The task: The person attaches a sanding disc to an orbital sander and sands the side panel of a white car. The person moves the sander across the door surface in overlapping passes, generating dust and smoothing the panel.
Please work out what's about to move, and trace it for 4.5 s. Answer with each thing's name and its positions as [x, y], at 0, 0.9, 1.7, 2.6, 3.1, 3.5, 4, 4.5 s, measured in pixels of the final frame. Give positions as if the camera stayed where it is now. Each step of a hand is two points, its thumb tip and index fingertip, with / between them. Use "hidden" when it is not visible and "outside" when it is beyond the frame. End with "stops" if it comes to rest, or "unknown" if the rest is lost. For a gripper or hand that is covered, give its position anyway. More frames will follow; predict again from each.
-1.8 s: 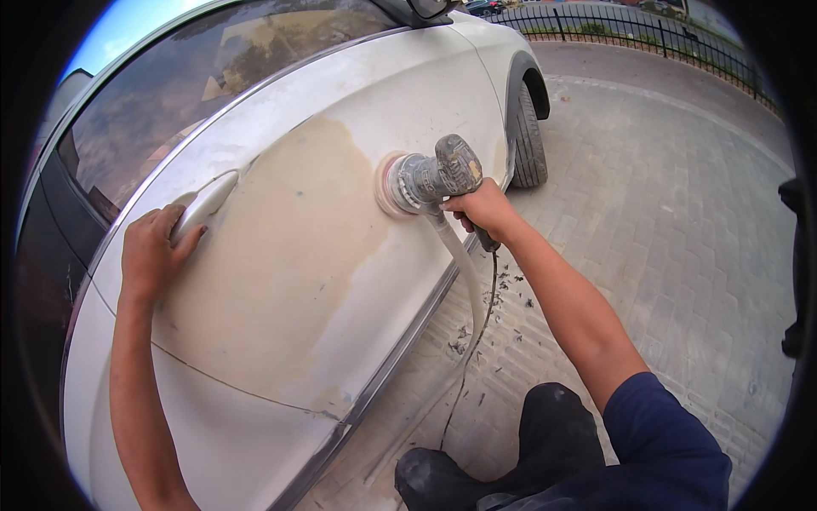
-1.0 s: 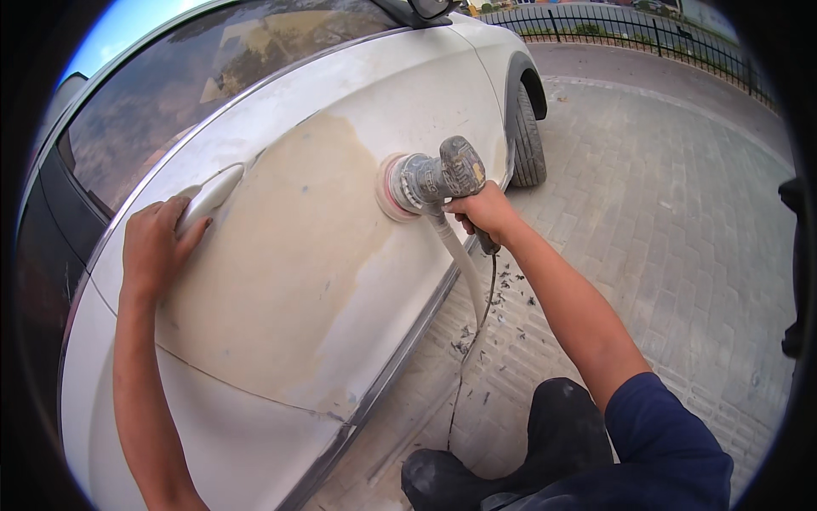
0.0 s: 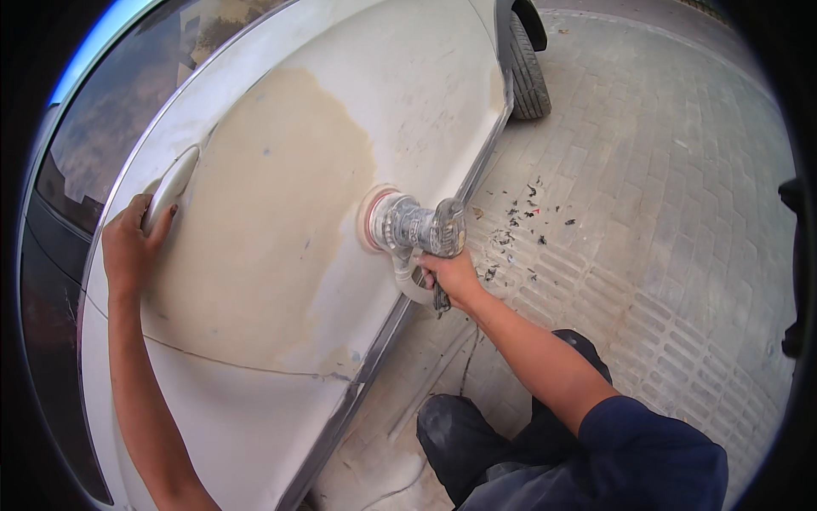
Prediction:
dusty grey orbital sander: [414, 226] [431, 228] [428, 240] [425, 251] [415, 240] [420, 238] [424, 243] [403, 279]
left hand: [166, 209]/[150, 198] [174, 182]/[141, 195] [170, 193]/[135, 204] [171, 194]/[134, 209] [173, 190]/[135, 205] [176, 186]/[135, 202] [178, 180]/[139, 194] [178, 181]/[135, 195]
right hand: [417, 260]/[422, 259] [433, 260]/[437, 256] [435, 269]/[439, 252] [435, 276]/[437, 264] [430, 271]/[432, 256] [432, 272]/[434, 254] [437, 276]/[439, 258] [422, 310]/[422, 294]

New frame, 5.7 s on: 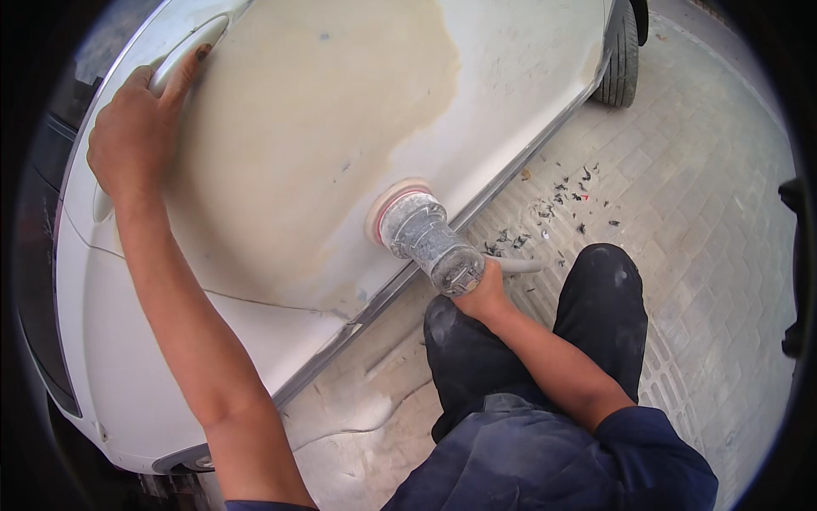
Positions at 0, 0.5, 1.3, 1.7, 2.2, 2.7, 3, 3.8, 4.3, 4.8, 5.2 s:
dusty grey orbital sander: [429, 239] [432, 242] [422, 252] [424, 244] [425, 237] [465, 208] [530, 137] [504, 179] [507, 164] [517, 151] [525, 146]
left hand: [202, 57]/[146, 74] [206, 46]/[146, 63] outside/[172, 11] outside/[169, 18] [225, 7]/[162, 35] [211, 27]/[151, 48] [191, 44]/[132, 81] [136, 131]/[106, 148] [144, 116]/[110, 141] [155, 99]/[121, 126] [159, 103]/[121, 134]
right hand: [440, 282]/[446, 257] [443, 283]/[448, 260] [440, 298]/[451, 264] [437, 290]/[447, 257] [440, 284]/[448, 256] [470, 246]/[477, 233] [531, 169]/[536, 174] [520, 215]/[522, 202] [518, 205]/[522, 186] [526, 191]/[531, 173] [528, 179]/[535, 160]

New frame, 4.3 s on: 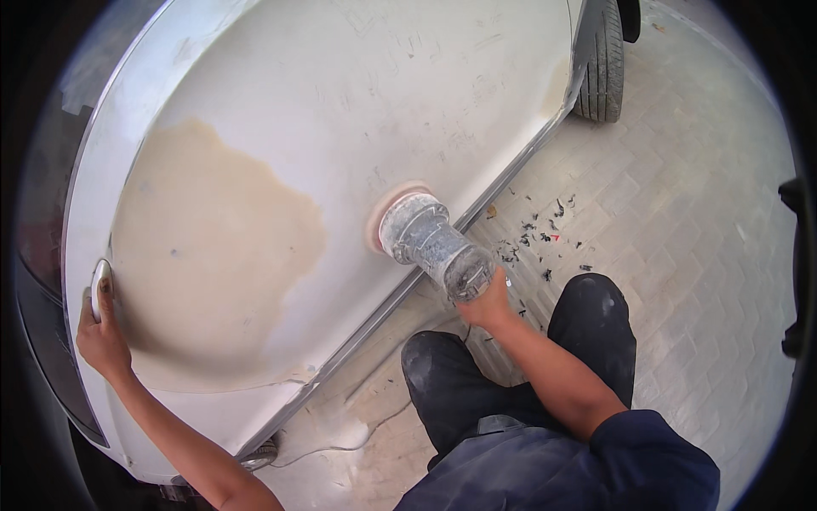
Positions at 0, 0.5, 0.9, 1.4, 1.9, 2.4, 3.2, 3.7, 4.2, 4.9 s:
dusty grey orbital sander: [435, 243] [447, 227] [454, 222] [432, 252] [417, 263] [466, 199] [473, 204] [481, 195] [485, 180] [492, 183]
left hand: [100, 282]/[86, 288] [102, 271]/[89, 278] [106, 270]/[91, 279] [103, 263]/[86, 274] [102, 264]/[86, 276] [101, 265]/[87, 271] [102, 265]/[89, 271] [104, 267]/[92, 272] [106, 280]/[93, 283] [107, 279]/[94, 284]
right hand: [444, 291]/[452, 266] [455, 274]/[464, 250] [454, 263]/[467, 237] [442, 298]/[448, 274] [432, 307]/[439, 278] [465, 241]/[476, 220] [477, 237]/[485, 218] [483, 229]/[490, 214] [488, 227]/[496, 208] [495, 221]/[502, 202]

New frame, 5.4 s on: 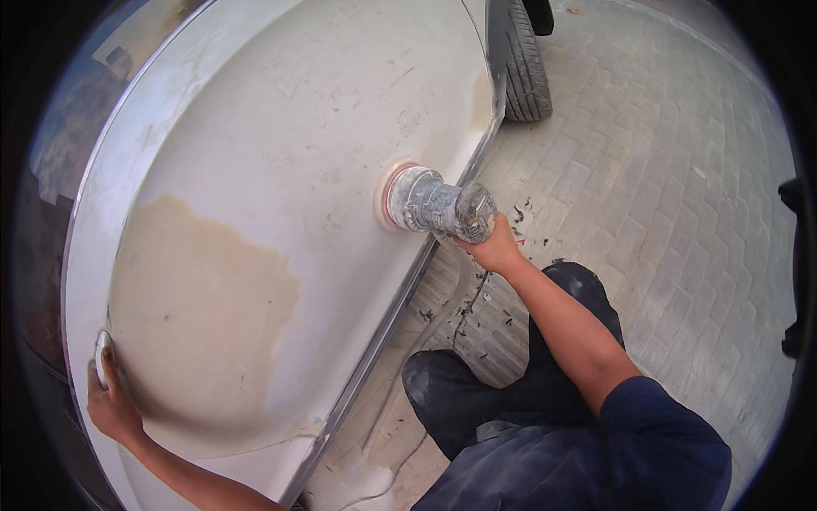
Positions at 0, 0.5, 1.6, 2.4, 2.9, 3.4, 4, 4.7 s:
dusty grey orbital sander: [437, 204] [445, 208] [443, 214] [434, 174] [416, 192] [389, 221] [379, 251] [376, 246]
right hand: [453, 239]/[455, 221] [457, 239]/[465, 234] [453, 245]/[457, 231] [446, 218]/[447, 203] [432, 224]/[436, 212] [411, 249]/[418, 230] [397, 283]/[402, 257] [390, 291]/[391, 261]

